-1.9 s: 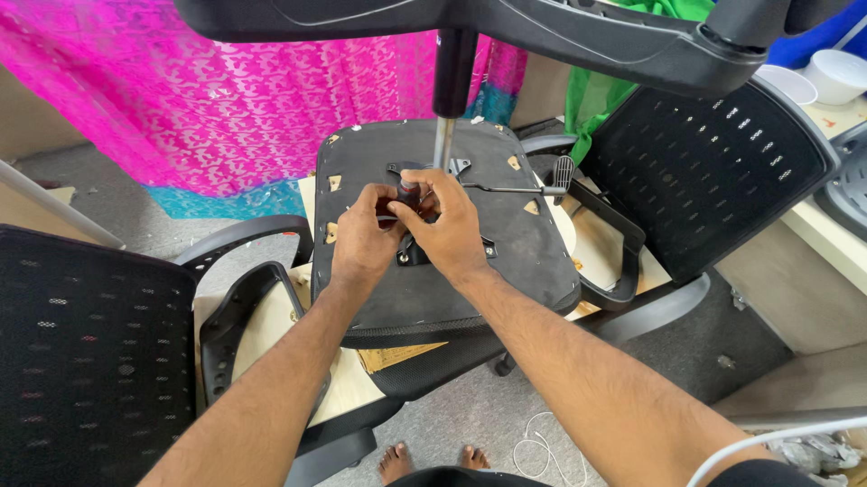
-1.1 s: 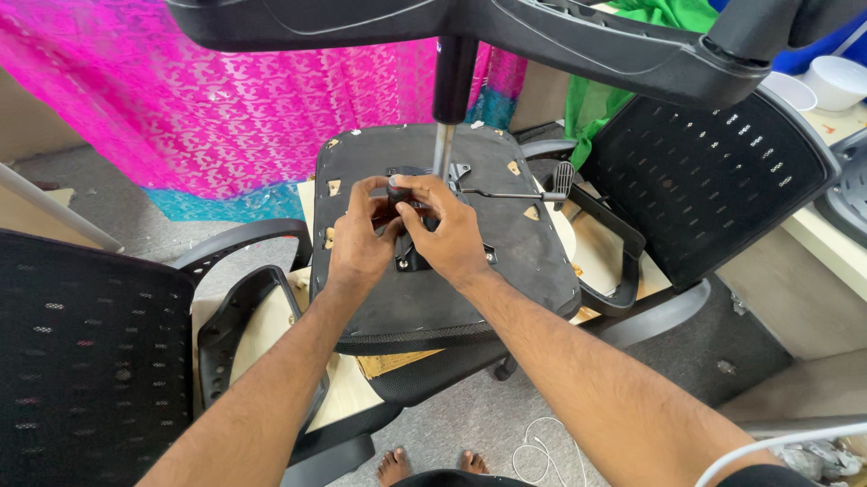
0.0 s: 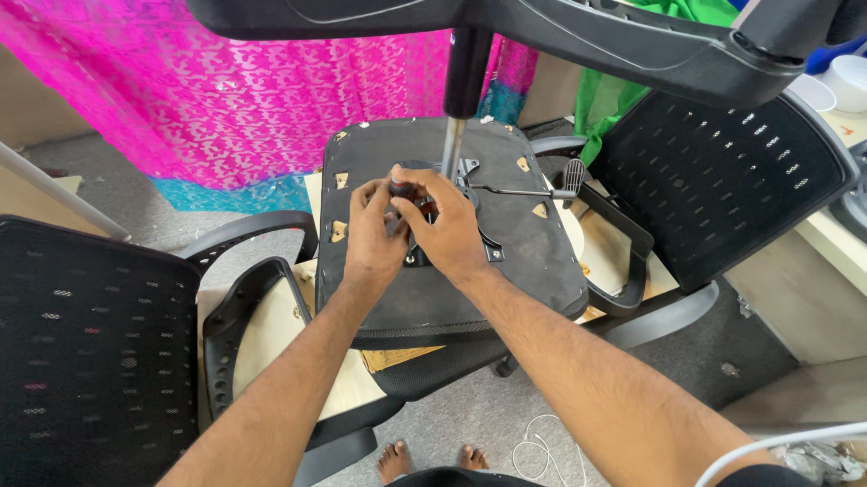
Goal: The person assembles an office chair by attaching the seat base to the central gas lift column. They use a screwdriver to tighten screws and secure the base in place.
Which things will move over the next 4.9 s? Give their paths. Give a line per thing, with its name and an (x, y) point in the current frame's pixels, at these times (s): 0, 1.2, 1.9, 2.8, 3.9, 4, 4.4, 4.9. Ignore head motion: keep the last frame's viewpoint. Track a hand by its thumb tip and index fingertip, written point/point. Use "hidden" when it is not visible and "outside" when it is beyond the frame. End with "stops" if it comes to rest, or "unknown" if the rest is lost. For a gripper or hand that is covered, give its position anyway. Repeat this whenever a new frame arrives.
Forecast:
left hand: (407, 215)/(393, 169) (403, 219)/(395, 179) (408, 222)/(400, 179) (405, 221)/(404, 179) (409, 224)/(405, 184) (411, 223)/(407, 197) (402, 228)/(399, 182) (407, 227)/(410, 191)
right hand: (396, 204)/(396, 173) (404, 208)/(396, 183) (400, 210)/(405, 183) (412, 207)/(413, 180) (407, 214)/(409, 187) (401, 217)/(408, 189) (409, 215)/(410, 184) (408, 221)/(414, 190)

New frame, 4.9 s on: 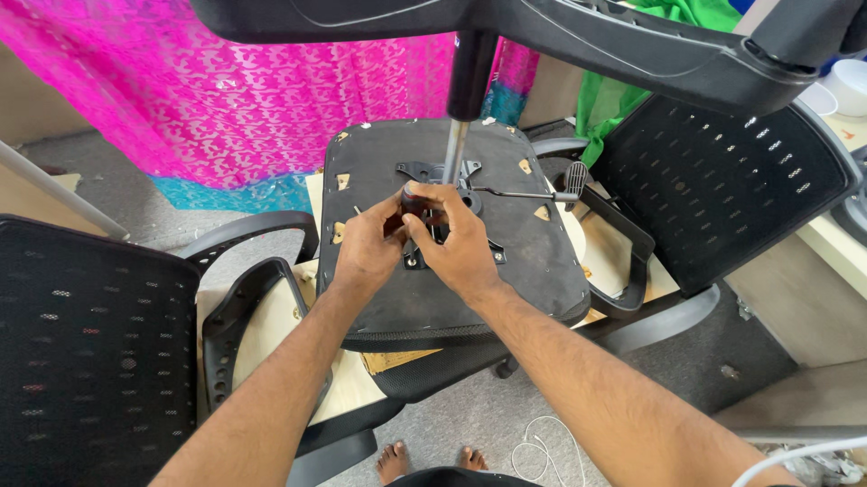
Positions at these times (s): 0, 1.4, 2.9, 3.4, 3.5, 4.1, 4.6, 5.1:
left hand: (408, 226)/(412, 190) (403, 235)/(396, 178) (403, 235)/(398, 176) (397, 233)/(400, 176) (401, 228)/(398, 173) (404, 228)/(399, 172) (400, 237)/(401, 179) (410, 233)/(394, 170)

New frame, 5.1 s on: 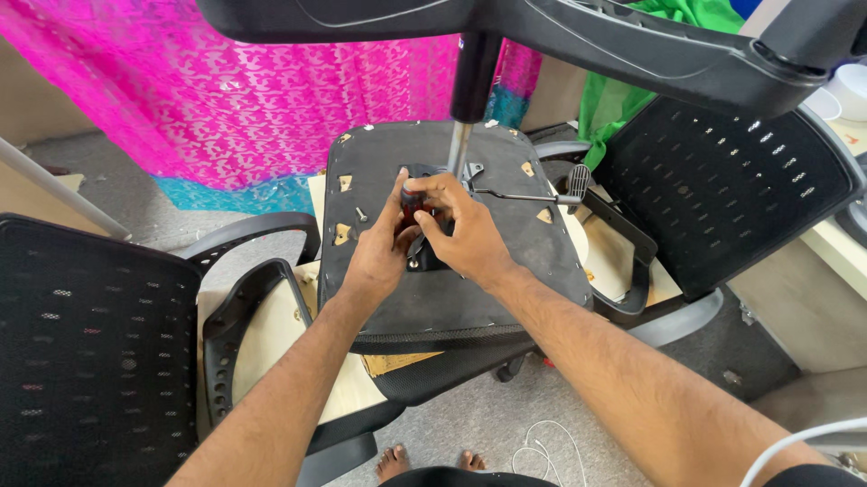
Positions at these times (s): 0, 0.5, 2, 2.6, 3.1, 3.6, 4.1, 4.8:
red and black screwdriver: (410, 212) (414, 213) (419, 211) (418, 214) (419, 216) (419, 217) (421, 244) (401, 281)
left hand: (413, 232)/(398, 169) (408, 235)/(400, 172) (405, 236)/(414, 190) (405, 240)/(412, 212) (412, 237)/(414, 225) (415, 233)/(422, 216) (411, 262)/(418, 236) (406, 292)/(396, 277)
right hand: (419, 215)/(415, 184) (414, 218)/(416, 190) (410, 204)/(416, 184) (419, 216)/(419, 185) (420, 218)/(419, 187) (414, 218)/(420, 188) (419, 245)/(436, 216) (487, 323)/(483, 294)

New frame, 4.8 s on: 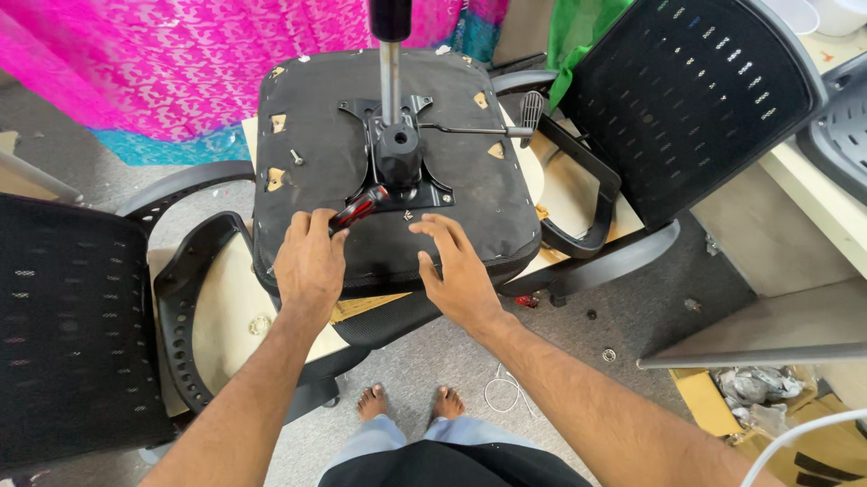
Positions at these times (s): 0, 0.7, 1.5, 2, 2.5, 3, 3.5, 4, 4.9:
red and black screwdriver: (339, 222) (314, 212) (332, 213) stops
left hand: (343, 232)/(332, 217) (322, 223)/(304, 215) (388, 215)/(384, 193) (502, 243)/(507, 204) (572, 243)/(584, 212) (601, 260)/(614, 243) (618, 269)/(622, 251) (614, 257)/(609, 233) (548, 241)/(527, 248)
right hand: (423, 257)/(416, 228) (448, 262)/(437, 258) (456, 253)/(451, 233) (521, 248)/(534, 213) (601, 248)/(613, 211) (624, 265)/(624, 250) (640, 270)/(634, 256) (649, 257)/(655, 231) (585, 248)/(590, 224)

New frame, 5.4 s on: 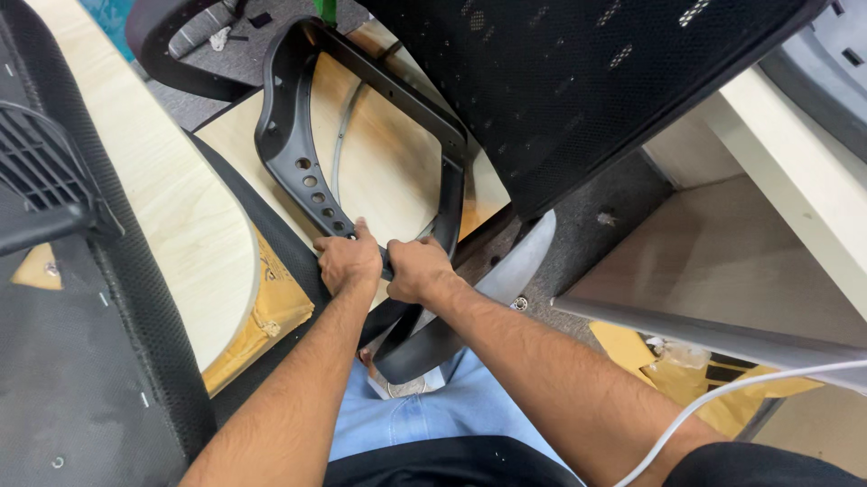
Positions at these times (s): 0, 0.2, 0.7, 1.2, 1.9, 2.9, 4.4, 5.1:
black plastic loop armrest: (360, 146) (354, 141) (359, 152) (358, 153) (255, 283) hidden hidden hidden
curved light grey trim strip: (335, 169) (337, 174) (348, 182) (340, 179) (250, 240) outside hidden hidden
left hand: (361, 221)/(322, 250) (326, 238)/(335, 252) (364, 245)/(344, 251) (354, 249)/(357, 250) (265, 345)/(279, 343) outside outside unknown
right hand: (401, 285)/(399, 263) (383, 274)/(395, 252) (388, 277)/(405, 258) (392, 279)/(404, 255) (324, 470)/(365, 412) outside unknown

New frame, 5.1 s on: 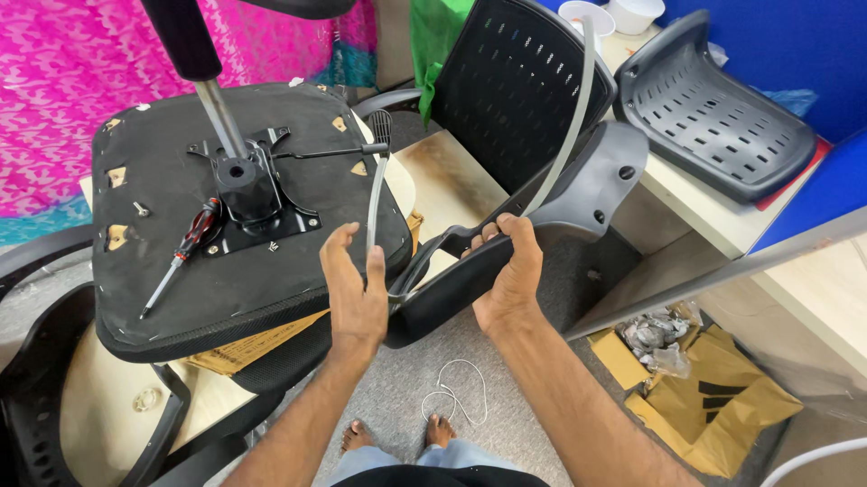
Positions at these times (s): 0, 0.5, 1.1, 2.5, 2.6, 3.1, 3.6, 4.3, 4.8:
black plastic loop armrest: (501, 243) (515, 201) (478, 168) (246, 224) (234, 234) (229, 247) stops
curved light grey trim strip: (467, 254) (445, 232) (478, 171) (285, 288) (273, 293) (267, 296) (283, 293) (275, 295) (280, 285)
left hand: (373, 253)/(353, 233) (396, 242)/(414, 282) (347, 216)/(361, 228) (151, 281)/(127, 265) (142, 298)/(116, 284) (148, 322)/(124, 316) (133, 327)/(95, 347) (143, 294)/(119, 296) (158, 268)/(158, 286)
right hand: (502, 219)/(504, 233) (478, 199)/(482, 199) (469, 159)/(468, 157) (349, 246)/(354, 250) (337, 245)/(341, 249) (309, 239)/(360, 220) (336, 225)/(355, 221) (310, 224)/(321, 218) (323, 219)/(334, 219)

